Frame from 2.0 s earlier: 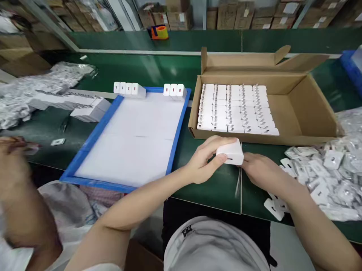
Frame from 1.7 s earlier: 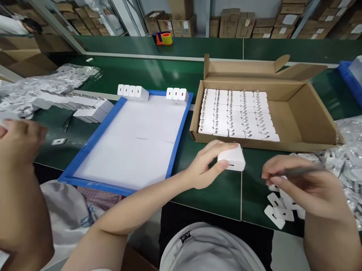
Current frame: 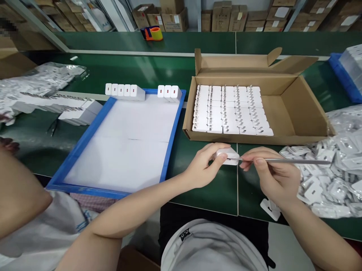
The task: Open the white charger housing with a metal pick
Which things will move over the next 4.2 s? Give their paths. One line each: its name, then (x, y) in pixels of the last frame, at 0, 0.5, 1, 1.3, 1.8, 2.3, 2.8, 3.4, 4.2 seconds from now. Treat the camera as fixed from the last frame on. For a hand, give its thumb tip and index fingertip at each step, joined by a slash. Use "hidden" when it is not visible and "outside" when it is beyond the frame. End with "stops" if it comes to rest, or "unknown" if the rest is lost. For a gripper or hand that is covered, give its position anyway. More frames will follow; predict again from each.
white slotted charger end cap: (227, 159) (227, 158) (228, 161) (227, 163) (227, 161) (227, 161) (227, 160) (230, 164) (231, 166)
long metal pick (tweezers): (281, 160) (282, 166) (288, 176) (284, 173) (286, 181) (291, 186) (290, 187) (295, 176) (299, 174)
left hand: (227, 154)/(231, 148) (226, 154)/(231, 148) (228, 157)/(233, 150) (228, 158)/(232, 152) (226, 158)/(232, 150) (226, 158)/(232, 149) (225, 158)/(231, 148) (229, 161)/(235, 153) (232, 161)/(237, 157)
right hand: (253, 160)/(243, 160) (254, 163)/(244, 161) (256, 168)/(245, 165) (258, 167)/(245, 165) (264, 174)/(249, 169) (261, 174)/(249, 169) (258, 176)/(247, 169) (264, 170)/(248, 171) (266, 169)/(252, 172)

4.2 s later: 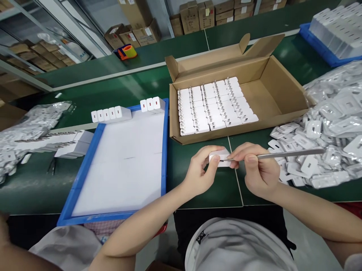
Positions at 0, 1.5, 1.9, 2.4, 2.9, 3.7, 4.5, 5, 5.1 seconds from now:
white charger housing: (219, 157) (221, 158) (213, 152) (211, 149) (214, 152) stops
white slotted charger end cap: (220, 161) (221, 162) (213, 153) (212, 149) (216, 153) (236, 157) (231, 164) stops
long metal pick (tweezers): (274, 155) (270, 155) (285, 137) (212, 174) stops
left hand: (219, 156)/(225, 151) (220, 158)/(225, 152) (212, 148)/(218, 147) (207, 144)/(214, 143) (207, 145)/(218, 145) (208, 147)/(219, 144) (211, 150)/(219, 145) stops
right hand: (248, 157)/(236, 163) (244, 157)/(233, 166) (251, 139)/(240, 141) (227, 154)/(217, 150) (223, 159)/(217, 149) (234, 150)/(231, 152) (222, 164)/(215, 158) (222, 161)/(213, 156) (221, 161)/(213, 156)

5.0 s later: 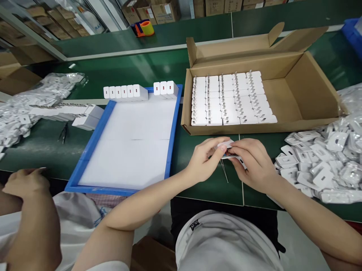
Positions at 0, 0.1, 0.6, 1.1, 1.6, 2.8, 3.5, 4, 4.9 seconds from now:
white slotted charger end cap: (243, 163) (243, 163) (241, 161) (253, 150) (232, 154) (229, 153) (230, 154) (230, 156) (261, 139)
left hand: (226, 146)/(231, 140) (226, 145)/(231, 141) (224, 142)/(231, 140) (221, 139)/(230, 139) (224, 141)/(236, 146) (227, 149)/(233, 143) (226, 149)/(234, 142) (228, 151)/(237, 146) (220, 141)/(232, 140)
right hand: (232, 158)/(225, 151) (231, 158)/(225, 152) (241, 163)/(242, 155) (250, 154)/(249, 147) (235, 161)/(234, 160) (235, 152)/(234, 144) (238, 152)/(237, 147) (237, 155)/(238, 150) (257, 142)/(262, 136)

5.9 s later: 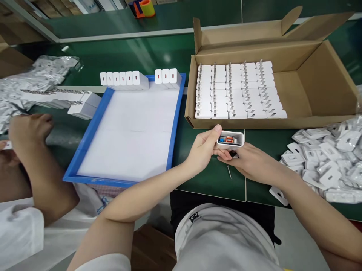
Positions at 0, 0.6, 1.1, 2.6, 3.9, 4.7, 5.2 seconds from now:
white charger housing: (230, 140) (228, 137) (230, 139) (226, 135) (226, 134) (227, 136) (229, 137)
long metal pick (tweezers): (228, 167) (277, 162) (293, 144) (270, 131) (289, 127) (290, 138) (282, 132)
left hand: (222, 123)/(233, 141) (228, 128)/(230, 139) (231, 131)/(234, 137) (228, 130)/(231, 130) (228, 132)/(230, 127) (230, 133)/(231, 130) (229, 133)/(233, 132)
right hand: (235, 162)/(221, 162) (265, 164)/(261, 165) (292, 142)/(294, 139) (275, 130)/(276, 129) (297, 124)/(298, 122) (285, 136)/(290, 136) (282, 133)/(287, 129)

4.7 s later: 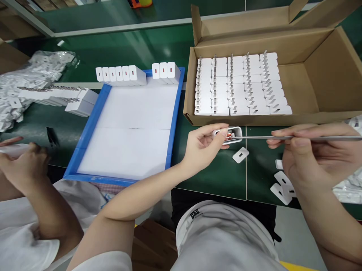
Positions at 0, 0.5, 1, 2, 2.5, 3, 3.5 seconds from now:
long metal pick (tweezers): (297, 138) (288, 131) (293, 141) (291, 147) (289, 141) (290, 146) (294, 143)
left hand: (231, 131)/(232, 128) (230, 131)/(234, 130) (230, 131)/(231, 127) (231, 134)/(237, 131) (231, 141)/(238, 129) (230, 138)/(235, 127) (229, 137)/(239, 127)
right hand: (291, 135)/(297, 135) (287, 132)/(293, 127) (288, 139)/(296, 139) (301, 148)/(311, 145) (319, 135)/(323, 135) (295, 144)/(299, 143) (295, 142)/(298, 135)

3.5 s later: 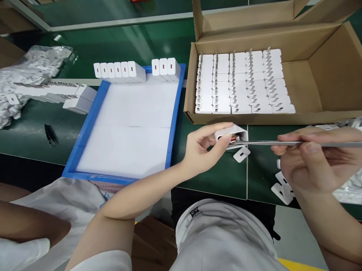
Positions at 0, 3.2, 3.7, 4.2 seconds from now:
white charger housing: (232, 136) (225, 132) (222, 141) (220, 147)
long metal pick (tweezers): (299, 144) hidden hidden (247, 144)

